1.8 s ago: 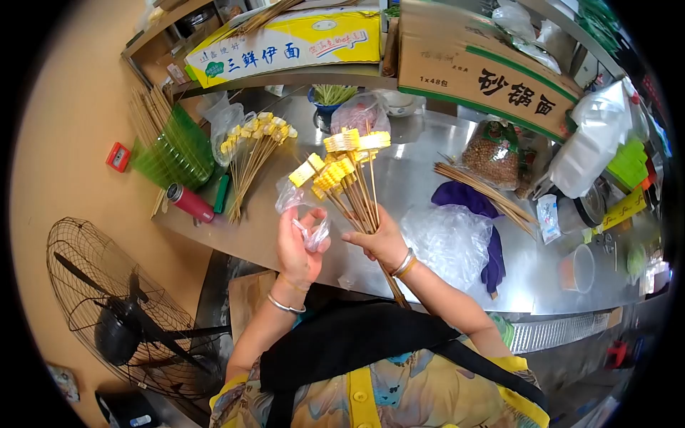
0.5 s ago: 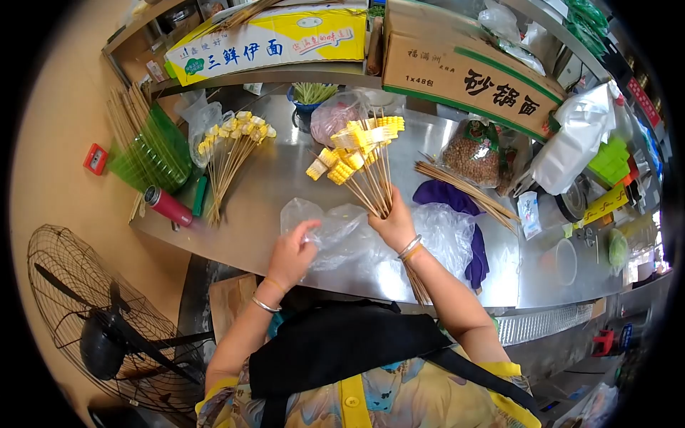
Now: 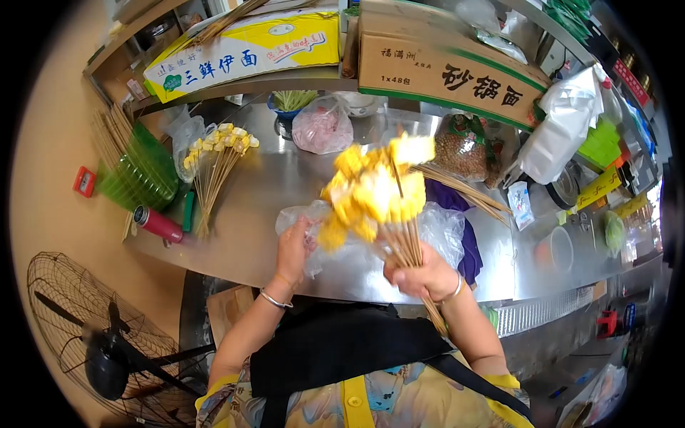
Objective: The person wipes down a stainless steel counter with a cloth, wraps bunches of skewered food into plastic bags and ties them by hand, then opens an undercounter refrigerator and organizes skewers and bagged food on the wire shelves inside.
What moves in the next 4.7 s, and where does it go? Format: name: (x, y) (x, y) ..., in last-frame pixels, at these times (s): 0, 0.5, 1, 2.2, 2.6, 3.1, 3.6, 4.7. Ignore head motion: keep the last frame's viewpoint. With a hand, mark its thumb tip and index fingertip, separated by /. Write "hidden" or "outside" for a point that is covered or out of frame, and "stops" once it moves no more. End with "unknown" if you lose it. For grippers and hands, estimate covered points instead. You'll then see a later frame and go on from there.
bunch of corn skewers: (387, 219) (399, 222) (406, 240) (379, 240) (368, 258) (364, 249) (358, 227) (340, 207)
clear plastic bag: (310, 233) (318, 244) (312, 228) (308, 223) (308, 217) (316, 197) (318, 176) (318, 204)
left hand: (301, 217)/(319, 221) (308, 228)/(326, 229) (299, 217)/(301, 200) (307, 217)/(316, 207) (312, 201)/(324, 193) (319, 250)/(338, 227) (279, 226)/(277, 216) (349, 278)/(355, 266)
right hand: (395, 277)/(382, 246) (395, 268)/(405, 235) (416, 281)/(424, 246) (403, 274)/(404, 241) (403, 276)/(390, 248) (402, 262)/(386, 238) (376, 271)/(380, 234) (359, 233)/(365, 199)

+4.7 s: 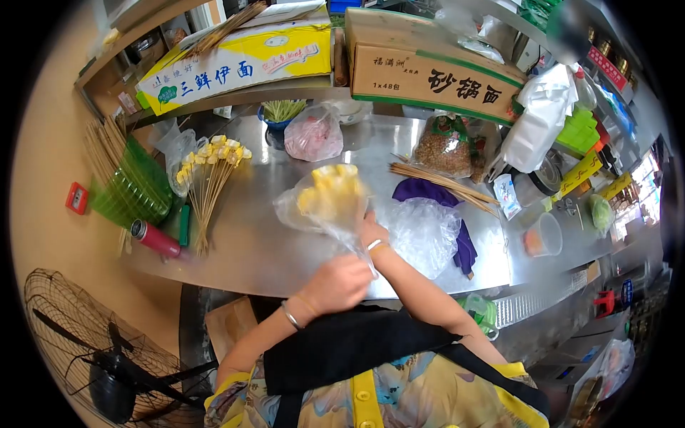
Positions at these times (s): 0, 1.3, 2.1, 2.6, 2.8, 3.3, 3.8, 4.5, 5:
bunch of corn skewers: (339, 209) (301, 215) (318, 214) stops
clear plastic bag: (324, 203) (297, 203) (309, 194) (308, 198) (307, 198) (308, 196) (311, 200) (305, 195) (320, 197)
left hand: (360, 270)/(364, 259) (308, 260)/(309, 261) (312, 234)/(314, 227) (311, 236)/(320, 230) (317, 238)/(328, 231) (308, 233)/(303, 235) (283, 236)/(280, 242) (312, 226)/(311, 219) (285, 229)/(276, 229)
right hand: (359, 232)/(362, 199) (303, 236)/(306, 237) (324, 232)/(307, 227) (316, 233)/(305, 241) (313, 230)/(299, 237) (339, 218)/(332, 221) (374, 214)/(368, 214) (319, 226)/(311, 217) (346, 208)/(353, 209)

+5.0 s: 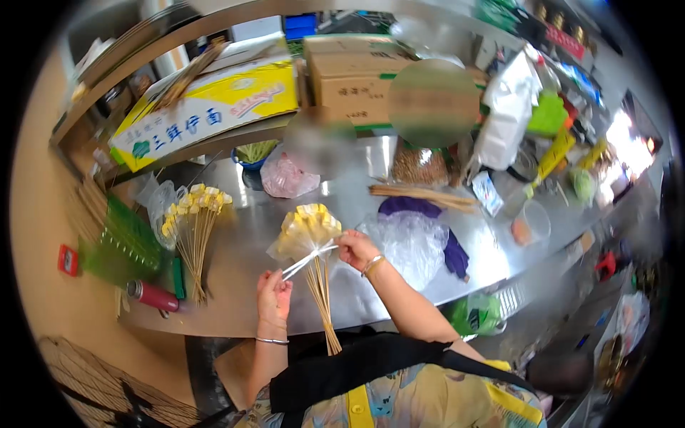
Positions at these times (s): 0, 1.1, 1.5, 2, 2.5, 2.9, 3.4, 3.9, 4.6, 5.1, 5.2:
bunch of corn skewers: (195, 228) (195, 228) (201, 225) (202, 220) (235, 249) (208, 240) (265, 252) stops
clear plastic bag: (307, 233) (350, 181) stops
clear plastic bag: (408, 244) (408, 244) (408, 244) (447, 219) (443, 206) (426, 219) (394, 210) (310, 271) (251, 297) (189, 287) (192, 290)
crumpled translucent plastic bag: (163, 209) (163, 209) (163, 209) (163, 209) (206, 194) (210, 176) (220, 193) stops
left hand: (279, 271)/(271, 273) (316, 246)/(310, 237) (210, 270)/(192, 265) (211, 265)/(206, 264) (252, 312)/(247, 311) (239, 305)/(232, 302) (287, 307)/(276, 301) (274, 293)/(259, 277) (190, 330)/(190, 320) (168, 318)/(162, 311) (171, 311)/(164, 304)
right hand: (334, 241)/(341, 241) (365, 264)/(360, 260) (408, 264)/(416, 243) (462, 234)/(463, 233) (457, 224)/(457, 221) (446, 233)/(447, 230) (437, 231)/(435, 224) (343, 263)/(340, 259) (313, 254)/(300, 241) (271, 298)/(294, 265) (273, 293)/(293, 262)

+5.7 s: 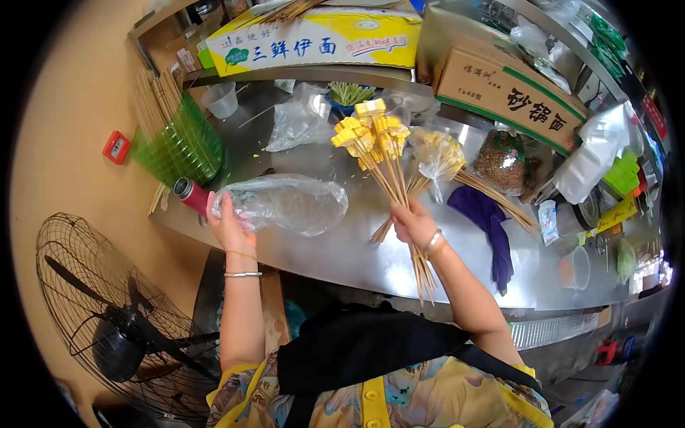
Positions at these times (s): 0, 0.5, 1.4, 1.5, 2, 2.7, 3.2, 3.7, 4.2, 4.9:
bunch of corn skewers: (383, 163) (401, 207) (373, 244) (370, 244) (362, 248) (374, 225) (368, 201) (307, 206) (276, 213) (307, 211)
clear plastic bag: (284, 203) (320, 168) (347, 200) (351, 199) (352, 200) (336, 195) (348, 187) (301, 184) (275, 191) (302, 185)
left hand: (225, 193)/(220, 189) (296, 140)/(296, 146) (320, 176)/(327, 175) (330, 183)/(332, 176) (331, 181)/(328, 172) (283, 233)/(285, 222) (334, 244)/(329, 239) (314, 227)/(327, 226) (289, 244)/(291, 244) (310, 246)/(300, 235)
right hand: (393, 205)/(392, 207) (459, 269)/(452, 273) (421, 280)/(415, 251) (420, 280)/(414, 251) (414, 281)/(406, 253) (421, 269)/(414, 238) (380, 236)/(377, 220) (320, 217)/(322, 205) (318, 229)/(319, 232) (331, 232)/(317, 228)

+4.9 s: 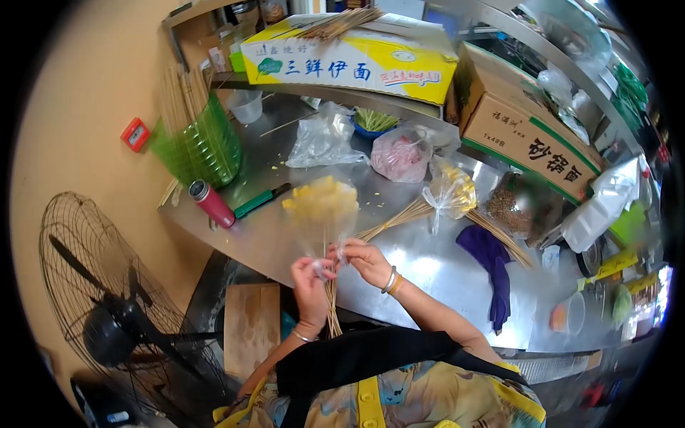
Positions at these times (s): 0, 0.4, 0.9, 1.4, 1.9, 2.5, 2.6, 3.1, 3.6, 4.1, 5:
bunch of corn skewers: (430, 202) (430, 202) (430, 202) (430, 202) (430, 202) (430, 202) (430, 202) (430, 202) (431, 202) (437, 225) (394, 271)
bunch of corn skewers: (324, 233) (324, 233) (324, 233) (324, 233) (324, 233) (324, 233) (324, 233) (324, 233) (324, 225) (329, 229) (370, 280)
clear plastic bag: (451, 192) (451, 192) (451, 192) (451, 192) (451, 192) (451, 192) (451, 192) (451, 192) (451, 192) (445, 205) (421, 261)
clear plastic bag: (321, 211) (318, 213) (313, 211) (314, 210) (315, 213) (308, 203) (310, 202) (313, 205) (322, 199) (327, 207) (376, 262)
left hand: (321, 271)/(312, 259) (320, 264)/(323, 260) (331, 270)/(333, 265) (331, 269)/(336, 268) (295, 251)/(288, 259) (313, 243)/(321, 228) (313, 242)/(321, 229) (286, 241)/(286, 244) (326, 265)/(331, 269) (337, 275)/(337, 284) (372, 318)/(376, 319)
right hand: (343, 260)/(330, 254) (324, 264)/(314, 267) (325, 248)/(317, 249) (330, 244)/(329, 245) (361, 237)/(362, 241) (326, 227)/(314, 210) (321, 233)/(308, 214) (342, 226)/(345, 225) (393, 217)/(396, 224) (420, 249)/(417, 258) (401, 329)/(389, 327)

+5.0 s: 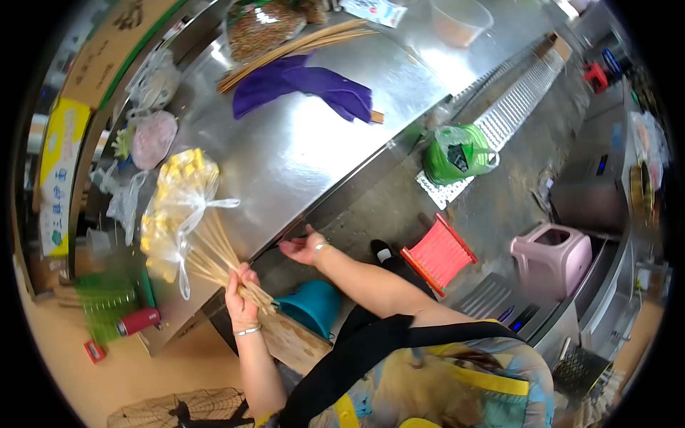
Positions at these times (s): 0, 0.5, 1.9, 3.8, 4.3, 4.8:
bunch of corn skewers: (201, 219) (207, 213) (339, 315) hidden hidden hidden
bunch of corn skewers: (186, 255) (190, 250) (286, 326) hidden hidden hidden
clear plastic bag: (190, 193) (197, 191) (349, 304) hidden hidden hidden
clear plastic bag: (167, 244) (170, 239) (284, 326) hidden hidden hidden
stainless steel refrigerator door: (359, 187) (352, 186) (455, 177) stops
red folding stool: (438, 255) (438, 255) (505, 272) hidden hidden hidden
left hand: (231, 271)/(237, 266) (230, 270)/(236, 259) (323, 393)/(317, 377) unknown
right hand: (307, 226)/(291, 238) (297, 228)/(290, 224) (514, 285)/(504, 281) unknown

